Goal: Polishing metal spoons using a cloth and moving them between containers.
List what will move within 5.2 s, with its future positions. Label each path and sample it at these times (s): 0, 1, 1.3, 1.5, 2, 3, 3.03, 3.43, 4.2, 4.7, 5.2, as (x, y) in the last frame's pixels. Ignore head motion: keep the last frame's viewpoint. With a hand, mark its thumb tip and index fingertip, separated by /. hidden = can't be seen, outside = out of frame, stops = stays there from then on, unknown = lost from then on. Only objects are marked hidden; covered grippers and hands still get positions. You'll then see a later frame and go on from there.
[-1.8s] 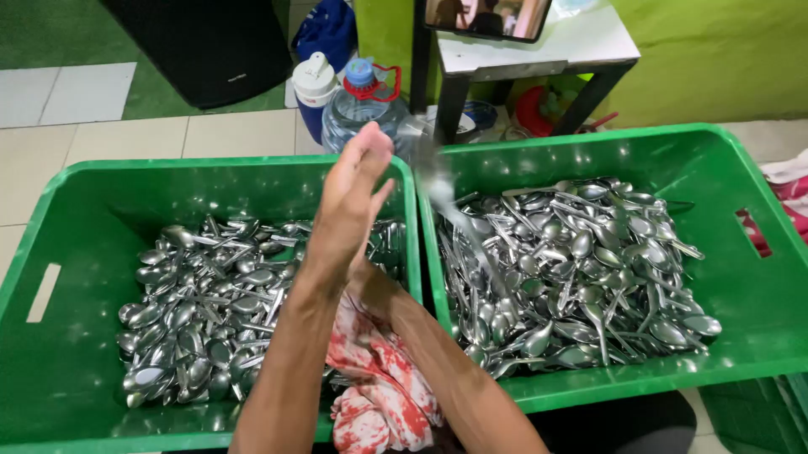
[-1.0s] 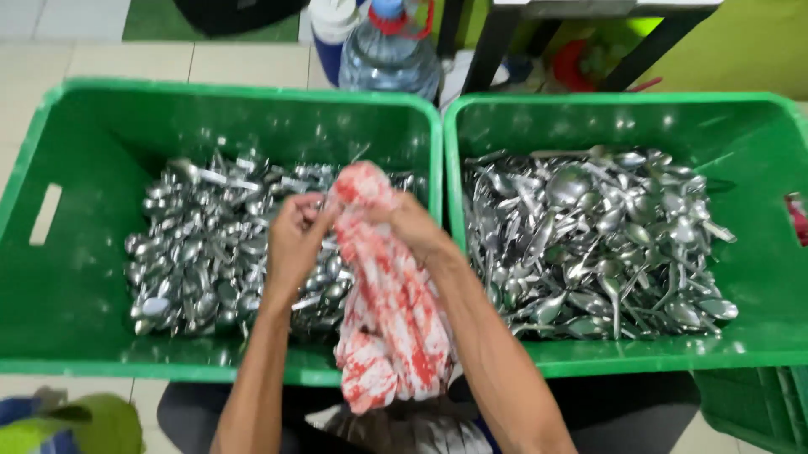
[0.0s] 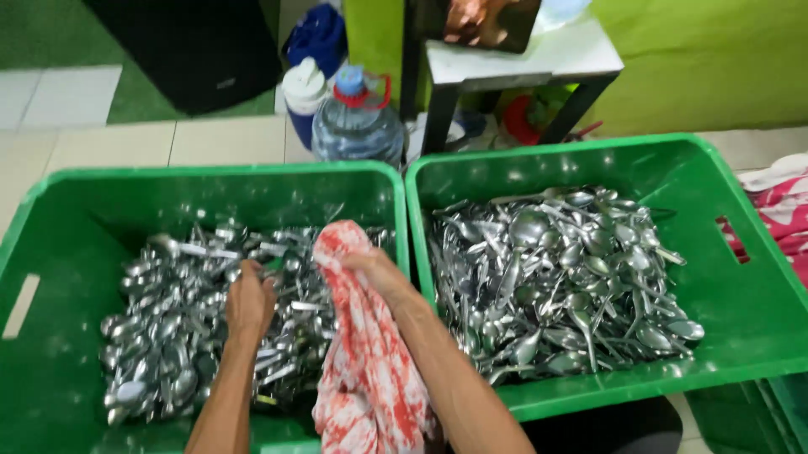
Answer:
red and white cloth: (366, 353) (388, 353) (392, 353) (379, 319) (553, 416) (401, 351) (401, 352) (396, 336) (399, 341) (385, 332) (390, 350)
bunch of metal spoons: (263, 271) (300, 254) (311, 249) (311, 254) (316, 249) (314, 258) (314, 259) (322, 250) (328, 256) (306, 230) (330, 230)
left hand: (269, 282)/(261, 272) (291, 280)/(300, 286) (301, 280)/(307, 289) (306, 282)/(316, 294) (307, 280)/(319, 289) (301, 279)/(315, 293) (303, 280)/(316, 295) (301, 275)/(313, 287) (313, 285)/(317, 296) (308, 274)/(306, 262) (344, 286)/(338, 259)
right hand: (335, 262)/(335, 263) (365, 204)/(364, 192) (353, 238)/(351, 231) (372, 241)/(368, 232) (675, 226)/(655, 238) (310, 251)/(314, 248) (314, 249)/(318, 246) (358, 218)/(357, 209) (354, 228)/(343, 222) (369, 237)/(364, 246) (338, 236)/(337, 232)

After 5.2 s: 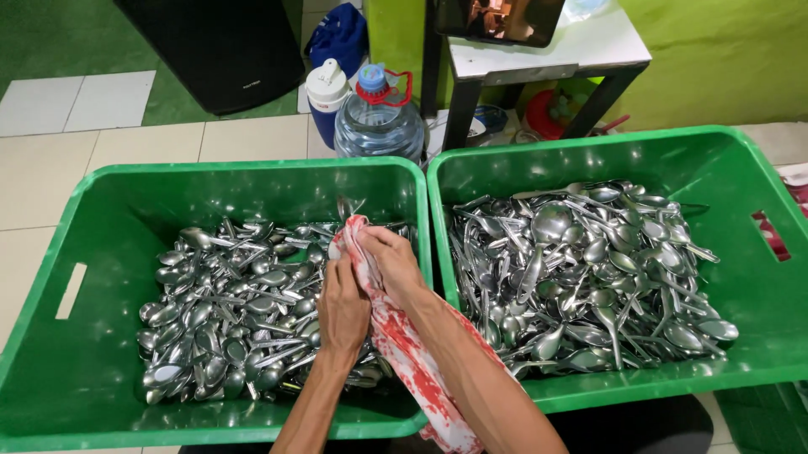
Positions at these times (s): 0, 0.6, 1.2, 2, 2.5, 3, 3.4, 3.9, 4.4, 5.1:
red and white cloth: (404, 347) (403, 338) (397, 351) (414, 362) (426, 355) (405, 354) (412, 350) (415, 363) (412, 357) (428, 375)
bunch of metal spoons: (345, 227) (360, 229) (320, 257) (330, 264) (283, 269) (288, 259) (355, 237) (355, 305) (304, 266) hidden
left hand: (359, 283)/(352, 256) (373, 272)/(380, 275) (302, 233)/(324, 235) (300, 227)/(345, 220) (260, 244)/(277, 240) (271, 241)/(286, 245) (356, 242)/(354, 225) (345, 238)/(364, 223) (270, 239)/(292, 237) (372, 226)/(376, 209)
right hand: (352, 232)/(351, 229) (360, 237)/(369, 233) (329, 278)/(337, 272) (332, 273)/(324, 266) (334, 311)/(321, 302) (357, 252)/(338, 262) (345, 249)/(352, 228) (335, 266)/(358, 277) (323, 304)/(330, 295) (339, 326)/(355, 328)

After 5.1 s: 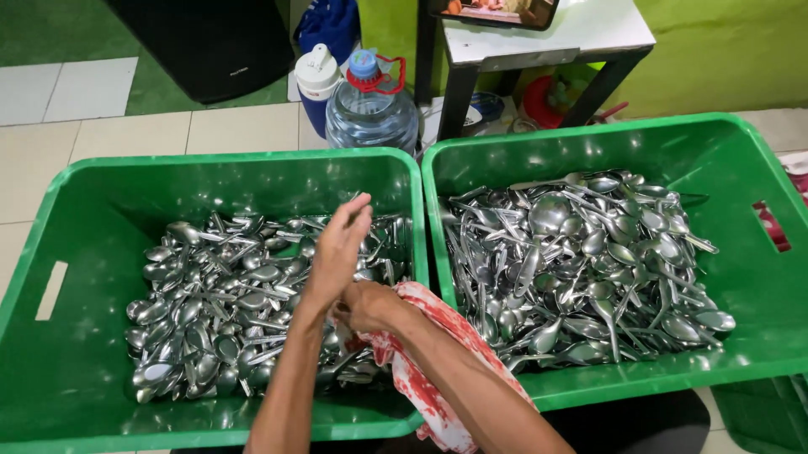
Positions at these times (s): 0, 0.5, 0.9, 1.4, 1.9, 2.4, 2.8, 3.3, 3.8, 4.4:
red and white cloth: (423, 366) (418, 369) (419, 369) (412, 365) (412, 364) (415, 355) (406, 348) (398, 329) (399, 337) (418, 350)
bunch of metal spoons: hidden hidden hidden (235, 253) (272, 254) (259, 239) (293, 233) (302, 226) (293, 235) (322, 247)
left hand: (364, 215)/(368, 198) (290, 269)/(281, 255) (269, 257)/(272, 252) (249, 255)/(240, 256) (287, 264)/(280, 271) (264, 238)/(258, 237) (294, 271)/(295, 273) (301, 265)/(316, 276) (333, 269)/(315, 282) (310, 279)/(326, 290)
right hand: (332, 318)/(349, 319) (330, 331)/(346, 332) (326, 335)/(345, 338) (329, 329)/(346, 330) (326, 328)/(342, 329) (339, 308)/(333, 295) (344, 259)/(345, 252) (361, 245)/(356, 234) (341, 273)/(337, 274) (354, 239)/(352, 224)

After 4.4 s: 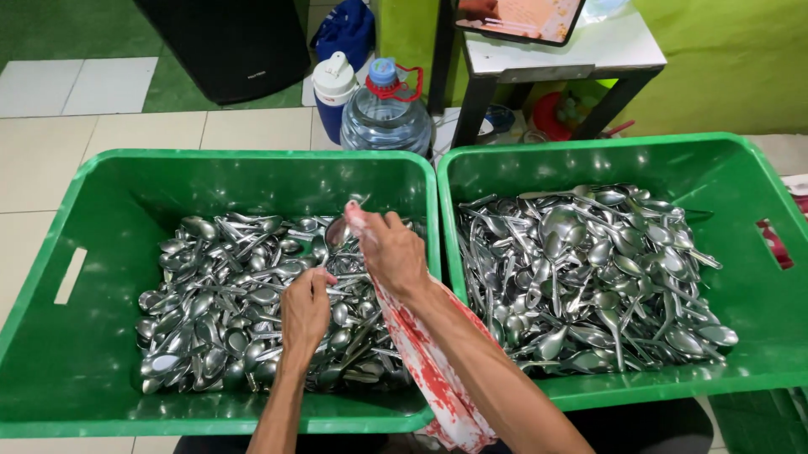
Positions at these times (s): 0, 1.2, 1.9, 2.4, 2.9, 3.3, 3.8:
red and white cloth: (423, 351) (426, 353) (422, 355) (405, 343) (414, 331) (421, 351) (413, 340)
bunch of metal spoons: (333, 246) (346, 256) (344, 257) (353, 236) (349, 246) (333, 256) (344, 246)
left hand: (320, 276)/(335, 288) (336, 277)/(348, 295) (335, 273)/(346, 293) (335, 270)/(345, 293) (332, 280)/(341, 296) (319, 273)/(330, 287) (323, 277)/(331, 293)
right hand: (365, 239)/(364, 224) (356, 247)/(356, 238) (355, 249)/(351, 243) (363, 247)/(354, 248) (388, 228)/(377, 220) (351, 248)/(336, 234) (378, 227)/(369, 220)

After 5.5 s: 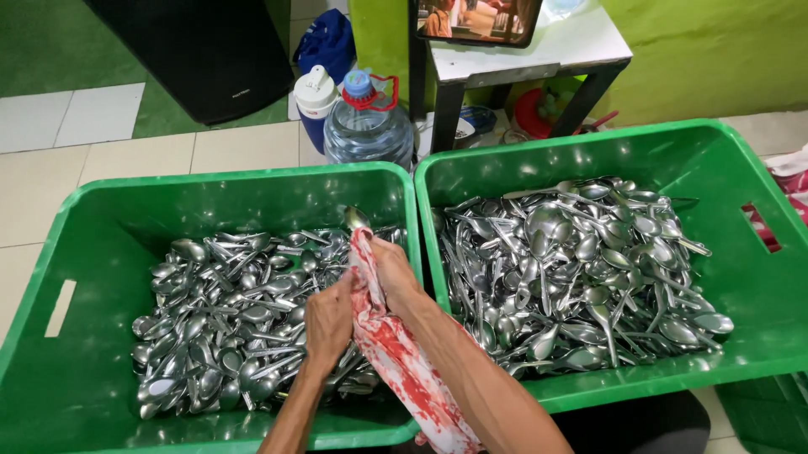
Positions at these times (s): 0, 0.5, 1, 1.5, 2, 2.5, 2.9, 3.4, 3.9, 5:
red and white cloth: (398, 353) (397, 363) (395, 364) (408, 370) (391, 364) (391, 363) (389, 357) (396, 368) (407, 364) (404, 358)
bunch of metal spoons: (356, 233) (292, 272) (299, 274) (274, 281) (297, 274) (283, 268) (288, 307) (281, 280) (293, 258) (349, 273)
left hand: (353, 277)/(352, 314) (264, 247)/(295, 256) (282, 246)/(309, 257) (261, 245)/(267, 262) (274, 246)/(307, 252) (268, 251)/(296, 242) (253, 253)/(276, 247) (257, 263)/(276, 252) (299, 271)/(319, 266) (343, 289)/(349, 293)
right hand: (358, 245)/(351, 247) (320, 304)/(337, 319) (322, 300)/(328, 319) (320, 309)/(329, 313) (326, 295)/(327, 313) (326, 294)/(332, 314) (338, 273)/(331, 280) (319, 318)/(332, 334) (349, 258)/(351, 257) (368, 233)/(361, 232)

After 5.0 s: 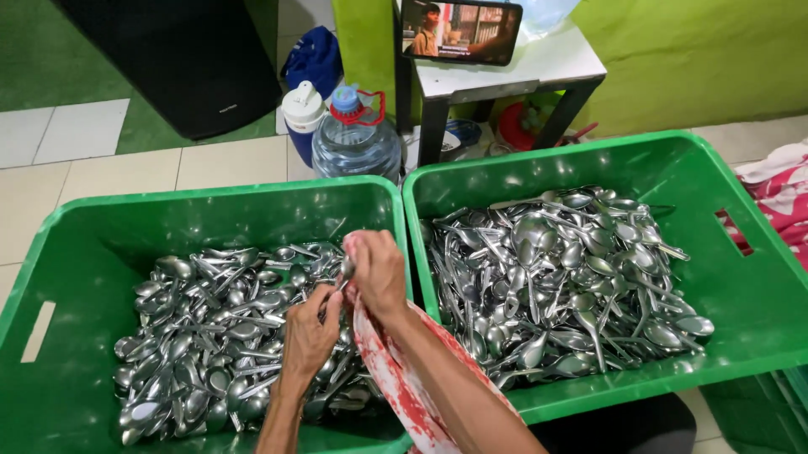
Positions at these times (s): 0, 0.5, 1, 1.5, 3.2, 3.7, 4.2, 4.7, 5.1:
red and white cloth: (398, 366) (392, 352) (396, 358) (387, 357) (399, 395) (422, 314) (513, 323) (442, 384) (464, 347)
bunch of metal spoons: (341, 280) (300, 253) (365, 250) (322, 277) (448, 224) hidden hidden hidden hidden
left hand: (335, 297)/(342, 301) (300, 285)/(310, 290) (350, 300)/(353, 264) (313, 274)/(338, 263) (384, 193)/(358, 162) (403, 394)/(407, 350) (437, 420)/(431, 376) (386, 315)/(407, 299) (435, 354)/(417, 305)
right hand: (361, 240)/(353, 239) (353, 251)/(360, 247) (366, 248)/(371, 258) (315, 275)/(319, 269) (338, 316)/(337, 317) (514, 312)/(470, 274) (594, 196)/(551, 188) (464, 316)/(417, 244) (469, 298)/(468, 303)

